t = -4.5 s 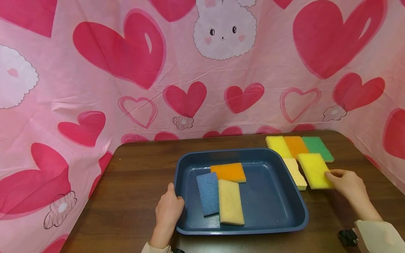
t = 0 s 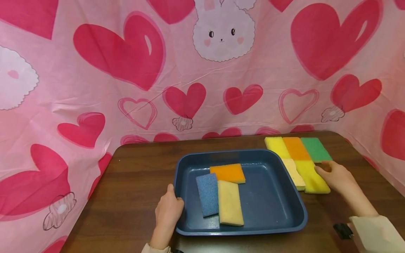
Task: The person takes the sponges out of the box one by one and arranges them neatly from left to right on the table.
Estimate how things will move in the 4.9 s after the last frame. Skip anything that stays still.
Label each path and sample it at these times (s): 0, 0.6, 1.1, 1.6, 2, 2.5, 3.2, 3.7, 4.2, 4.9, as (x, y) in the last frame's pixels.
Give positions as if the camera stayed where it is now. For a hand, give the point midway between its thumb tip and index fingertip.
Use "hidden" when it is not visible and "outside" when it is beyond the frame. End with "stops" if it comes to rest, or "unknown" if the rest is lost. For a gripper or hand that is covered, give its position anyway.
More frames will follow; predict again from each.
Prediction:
right hand: (324, 166) (299, 159) (270, 165) (251, 178) (237, 187) (234, 190) (229, 190) stops

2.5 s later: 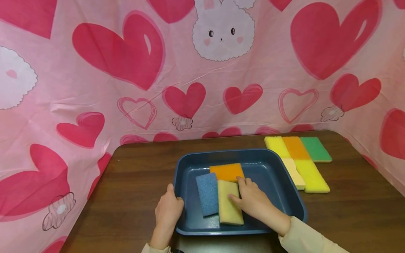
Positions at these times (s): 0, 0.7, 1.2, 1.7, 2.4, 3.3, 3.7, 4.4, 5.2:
right hand: (234, 189) (229, 190) (229, 189) (228, 188) (227, 189) (228, 191) (229, 191) (232, 197) (239, 201)

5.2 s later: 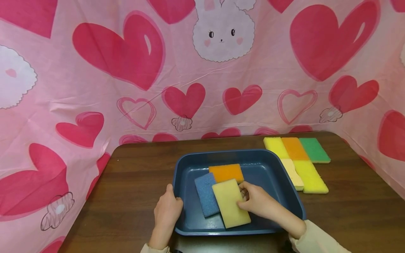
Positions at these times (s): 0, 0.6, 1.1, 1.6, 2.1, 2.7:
pale yellow sponge: (231, 203) (244, 187) (256, 179) (268, 174) (279, 171) (292, 169)
right hand: (238, 202) (251, 184) (264, 175) (279, 168) (291, 165) (304, 162)

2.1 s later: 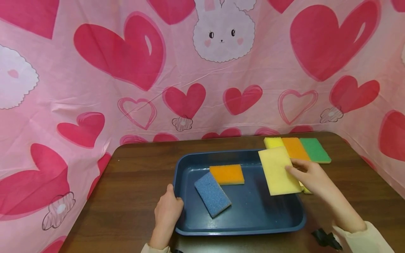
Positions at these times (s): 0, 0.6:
pale yellow sponge: (280, 171) (292, 170)
right hand: (291, 165) (305, 163)

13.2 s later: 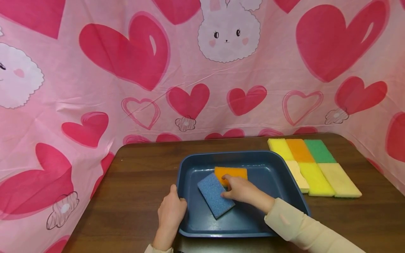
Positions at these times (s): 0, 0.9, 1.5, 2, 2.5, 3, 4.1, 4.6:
blue sponge: (216, 195) (218, 195) (219, 189) (225, 180) (231, 175) (242, 171) (275, 172) (285, 179)
right hand: (222, 190) (222, 190) (225, 184) (230, 176) (237, 171) (249, 168) (286, 170) (298, 176)

